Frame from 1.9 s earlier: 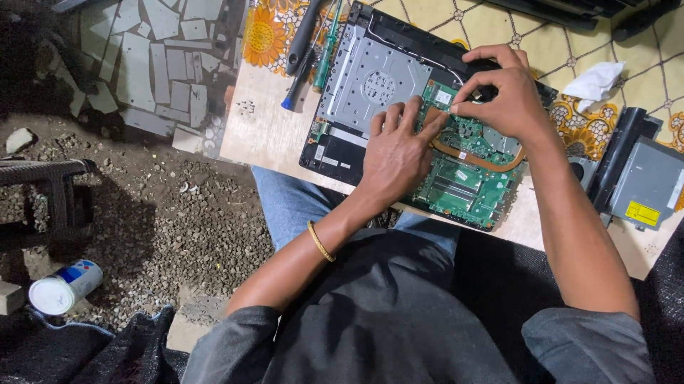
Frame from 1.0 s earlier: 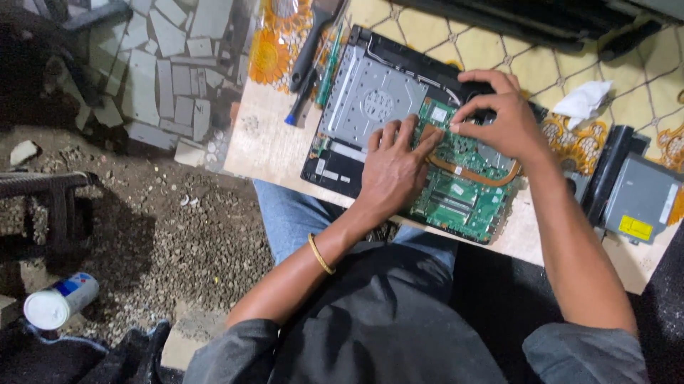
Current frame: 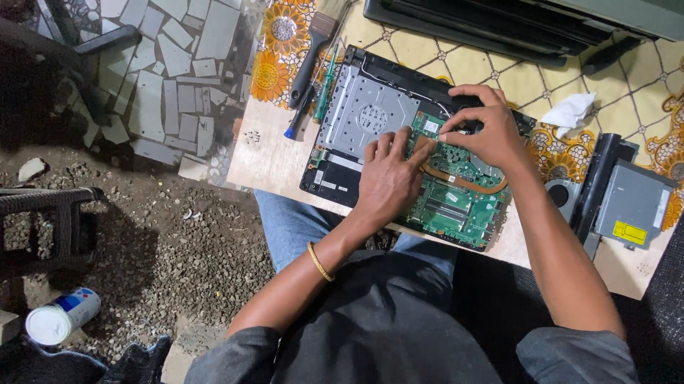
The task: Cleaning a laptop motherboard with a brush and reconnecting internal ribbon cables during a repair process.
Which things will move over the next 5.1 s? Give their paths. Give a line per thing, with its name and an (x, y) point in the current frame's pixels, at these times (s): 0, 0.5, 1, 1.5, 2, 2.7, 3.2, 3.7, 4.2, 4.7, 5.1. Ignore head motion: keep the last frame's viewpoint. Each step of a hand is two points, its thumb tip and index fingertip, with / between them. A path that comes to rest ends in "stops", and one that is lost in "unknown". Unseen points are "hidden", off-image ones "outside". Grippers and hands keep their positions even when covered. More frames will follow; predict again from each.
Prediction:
thin white antenna cable: (410, 93) (410, 93) (411, 92) (412, 93) (413, 93) (412, 94) (412, 93) (416, 90) (419, 92) (394, 89) (397, 88)
left hand: (410, 169)/(432, 142) (409, 169)/(431, 142) (411, 169)/(431, 141) (410, 169)/(431, 142) (412, 165)/(433, 142) (411, 167)/(431, 143) (408, 168)/(430, 141) (408, 168)/(430, 141) (410, 165)/(432, 139) (456, 107)/(463, 92) (458, 105)/(462, 93)
right hand: (441, 137)/(442, 128) (444, 141)/(446, 131) (442, 136)/(446, 128) (444, 135)/(444, 125) (444, 133)/(442, 130) (443, 137)/(441, 134) (442, 138)/(444, 131) (458, 113)/(462, 111) (477, 101)/(483, 91) (470, 97)/(472, 94) (468, 97)/(468, 97)

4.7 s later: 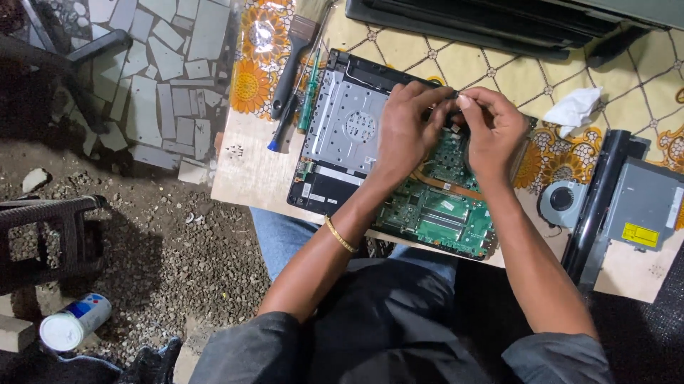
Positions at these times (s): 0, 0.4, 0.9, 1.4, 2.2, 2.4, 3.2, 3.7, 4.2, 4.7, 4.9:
thin white antenna cable: (383, 91) (385, 89) (387, 89) (405, 90) stops
left hand: (448, 107)/(454, 91) (449, 106)/(453, 93) (447, 102)/(450, 92) (441, 147)/(440, 147) (430, 160)/(440, 151) stops
right hand: (461, 96)/(464, 93) (460, 96)/(460, 96) (455, 98)/(456, 97) (443, 124)/(444, 116) (440, 133)/(437, 127) (440, 131)/(436, 127) (442, 129)/(440, 125) (444, 128)/(444, 127) (443, 128)/(441, 126) stops

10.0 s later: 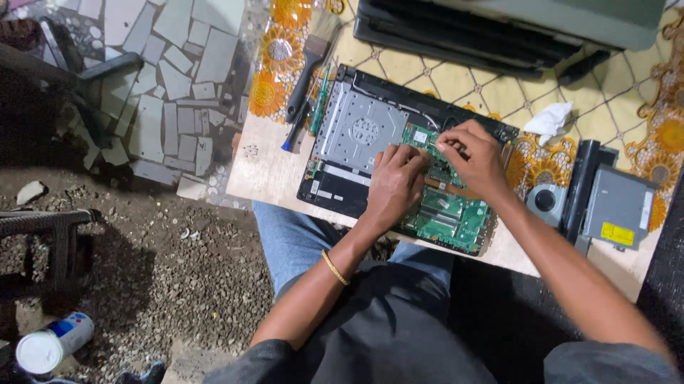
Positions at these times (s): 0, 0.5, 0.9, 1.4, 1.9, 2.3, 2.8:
thin white antenna cable: (400, 106) (395, 119) (407, 122) (406, 127) (409, 123) stops
left hand: (425, 168)/(429, 165) (435, 142)/(434, 142) (443, 169)/(438, 163) (444, 185)/(434, 179) (402, 169)/(404, 165) stops

